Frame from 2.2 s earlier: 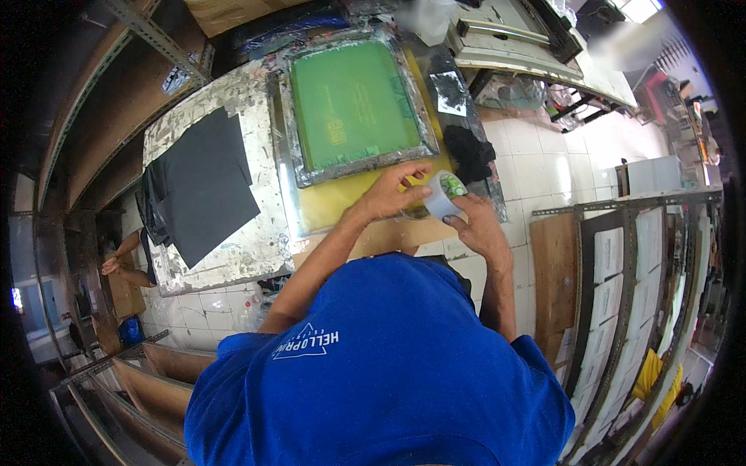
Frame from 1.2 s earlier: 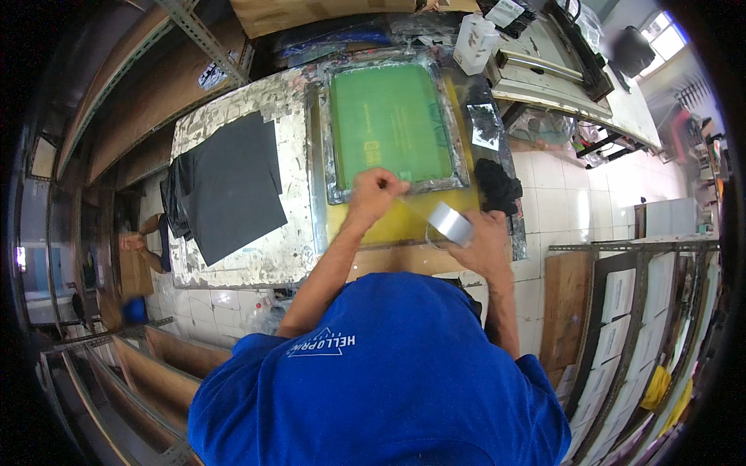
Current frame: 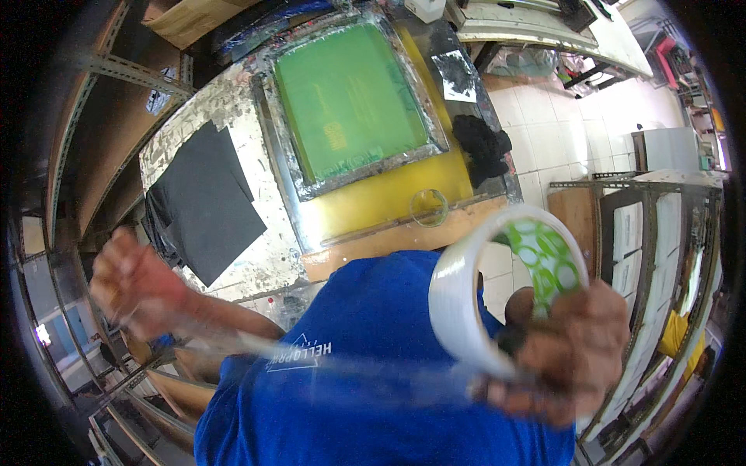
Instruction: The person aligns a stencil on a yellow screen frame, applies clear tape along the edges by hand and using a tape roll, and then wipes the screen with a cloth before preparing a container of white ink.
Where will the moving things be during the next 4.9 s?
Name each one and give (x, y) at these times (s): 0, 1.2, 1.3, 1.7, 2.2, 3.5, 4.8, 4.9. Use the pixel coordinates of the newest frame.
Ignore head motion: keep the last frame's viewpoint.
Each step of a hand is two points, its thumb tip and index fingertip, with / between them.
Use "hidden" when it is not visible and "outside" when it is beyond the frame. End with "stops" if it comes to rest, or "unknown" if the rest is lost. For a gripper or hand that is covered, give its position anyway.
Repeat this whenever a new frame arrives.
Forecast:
thick clear tape roll with green core: (508, 291) (497, 194) stops
black wiping cloth: (481, 147) (481, 147) (481, 147) (481, 147) (481, 147) (481, 147) (474, 112) (433, 102)
strip of clear tape: (315, 359) (226, 289) (230, 282) (328, 89) (358, 109) (361, 110) hidden hidden
left hand: (118, 316)/(124, 304) (83, 189)/(98, 171) (88, 165)/(109, 147) (228, 52)/(233, 52) (347, 68)/(342, 67) (360, 88)/(329, 58) (333, 180)/(280, 165) (324, 197)/(273, 184)
right hand: (477, 370)/(487, 392) (483, 194)/(504, 176) (461, 182)/(496, 149) (393, 137)/(395, 111) (375, 149)/(382, 132) (373, 149)/(379, 135) (475, 116)/(482, 100) (437, 102)/(441, 82)

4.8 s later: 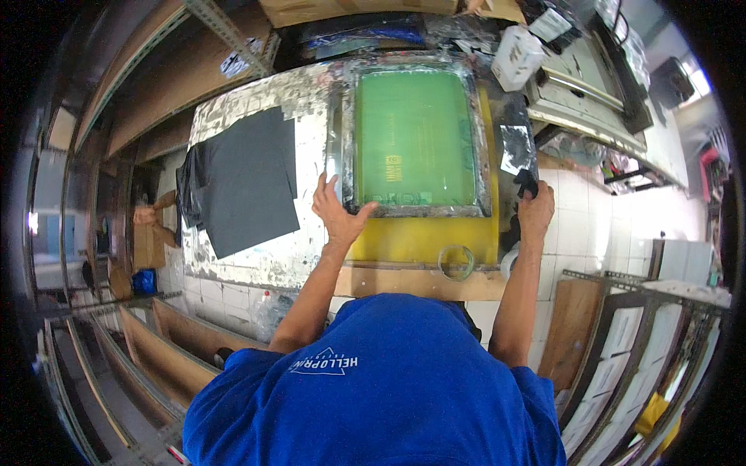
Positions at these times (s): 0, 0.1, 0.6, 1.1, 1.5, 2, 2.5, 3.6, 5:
thin, nearly empty tape roll: (456, 262) (456, 262) (456, 262) (456, 262) (456, 262) (456, 262) (456, 262) (456, 262) (485, 219)
green mesh printing screen frame: (415, 137) (415, 137) (415, 137) (415, 137) (415, 137) (415, 137) (415, 140) outside outside
black wiping cloth: (525, 189) (493, 169) (437, 128) (445, 161) (448, 175) (411, 108) (483, 163) (505, 211) (526, 266)
left hand: (379, 207)/(337, 175) (365, 219)/(322, 189) (375, 222)/(334, 198) (374, 224)/(333, 198) (375, 222)/(337, 197) (376, 225)/(338, 199) (379, 225)/(350, 200) outside (326, 10)/outside
right hand: (524, 193)/(535, 180) (497, 170)/(507, 154) (440, 121)/(439, 116) (440, 158)/(440, 152) (450, 171)/(447, 164) (417, 105)/(420, 98) (504, 152)/(504, 139) (511, 215)/(525, 197) (479, 246)/(483, 239)

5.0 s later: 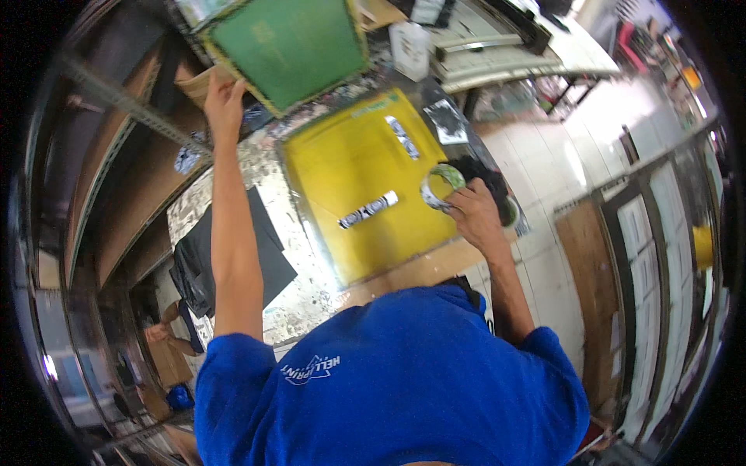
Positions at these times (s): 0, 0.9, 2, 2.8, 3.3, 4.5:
thick clear tape roll with green core: (511, 211) (504, 226) (425, 211) (375, 206) (427, 189) (438, 303)
thin, nearly empty tape roll: (443, 186) (449, 223) stops
strip of clear tape: hidden hidden hidden (336, 212) (320, 222) (233, 448)
left hand: (242, 80)/(219, 69) (363, 245)/(346, 225) (396, 203)/(398, 203) (315, 208)/(311, 214) (236, 241)/(234, 248) (113, 416)/(108, 410)
right hand: (450, 212)/(450, 203) (509, 227)/(506, 219) (434, 214)/(428, 205) (401, 224)/(394, 192) (418, 195)/(418, 166) (462, 334)/(476, 339)

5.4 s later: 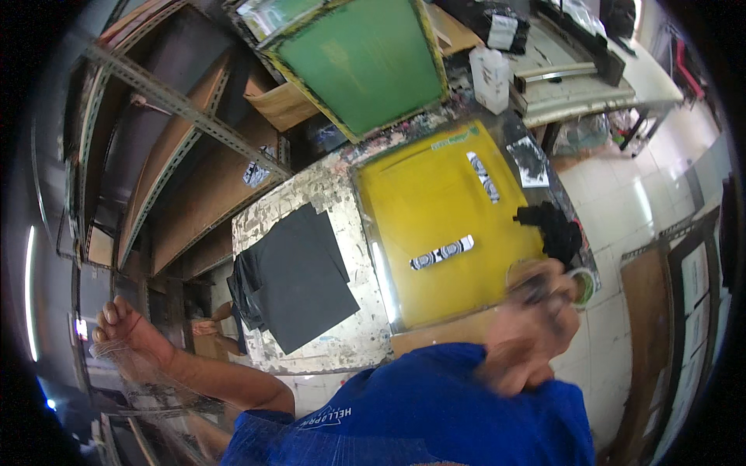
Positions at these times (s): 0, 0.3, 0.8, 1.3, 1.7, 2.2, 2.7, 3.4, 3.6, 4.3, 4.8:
green mesh printing screen frame: (364, 61) (364, 61) (364, 61) (364, 61) (364, 61) (364, 61) (364, 61) (364, 61) (364, 61) (354, 42) (378, 79)
strip of clear tape: (233, 437) (252, 366) (315, 94) (319, 89) stops
left hand: (101, 347)/(102, 336) (96, 296)/(99, 280) (245, 68)/(236, 72) (287, 51)/(276, 49) (293, 49)/(281, 47) (292, 48)/(281, 47) (293, 47)/(281, 46) (292, 46)/(282, 46) (293, 47)/(282, 47) (276, 45)/(268, 27) (265, 44)/(266, 29)
right hand: (482, 371)/(524, 311) (430, 364)/(419, 331) (387, 122)/(387, 122) (363, 120)/(363, 124) (359, 119)/(359, 123) (359, 118)/(359, 122) (358, 116)/(357, 122) (358, 115)/(354, 123) (357, 114)/(353, 123) (345, 142)/(350, 139) (555, 235)/(547, 197)

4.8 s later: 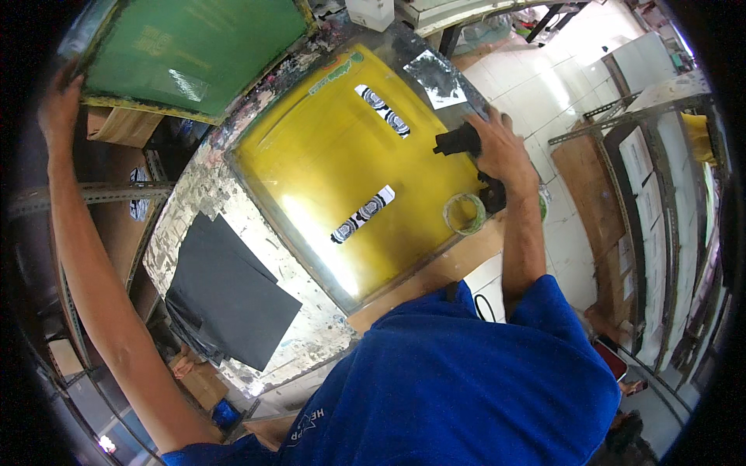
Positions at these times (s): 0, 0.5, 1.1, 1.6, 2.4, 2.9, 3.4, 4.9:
thick clear tape roll with green core: (542, 205) (542, 205) (542, 205) (542, 205) (542, 205) (542, 205) (542, 205) (524, 206)
green mesh printing screen frame: (192, 49) (188, 35) (177, 28) (173, 34) (178, 70) (258, 133) (338, 160) (352, 214)
black wiping cloth: (476, 151) (454, 135) (124, 93) (234, 109) (214, 74) (508, 261) (473, 245) (485, 146)
left hand: (80, 73)/(76, 55) (85, 81)/(80, 66) (87, 68)/(83, 64) (89, 63)/(85, 57) (95, 92)/(90, 91) (201, 202)/(152, 223) (338, 251)/(303, 243) (444, 350)/(425, 361)
right hand: (489, 156)/(469, 115) (472, 122)/(456, 108) (136, 70)/(114, 69) (239, 93)/(223, 93) (240, 19)/(201, 8) (505, 239)/(494, 226) (484, 228)/(467, 217) (532, 220)/(524, 206)

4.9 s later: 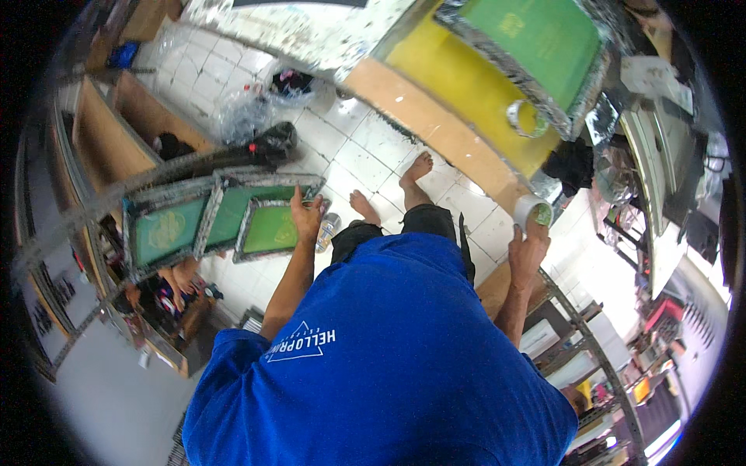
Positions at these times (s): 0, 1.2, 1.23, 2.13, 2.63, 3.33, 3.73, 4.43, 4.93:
thick clear tape roll with green core: (534, 214) (473, 161) (475, 161) (475, 161) (475, 161) (475, 161) hidden hidden hidden
white ink cup with stir stick: hidden (442, 163) (442, 163) (514, 162) (480, 225) (379, 198) (311, 156) (295, 136) (354, 92)
translucent white plastic jug: (653, 79) (653, 79) (653, 79) (653, 79) (653, 79) (653, 79) (653, 79) (652, 75) (594, 90)
left hand: (321, 198)/(300, 184) (375, 261)/(364, 250) (375, 261)/(364, 251) (360, 191)/(363, 191) (413, 254)/(398, 230) (383, 227)/(354, 189) (339, 187)/(290, 155) (336, 150)/(281, 128) (364, 119)/(320, 72)
right hand: (516, 229)/(528, 216) (457, 169)/(468, 154) (454, 180)/(464, 166) (508, 170)/(508, 168) (486, 225)/(491, 229) (393, 224)/(414, 197) (541, 111)/(569, 104) (647, 69)/(659, 88) (595, 116)/(617, 72)

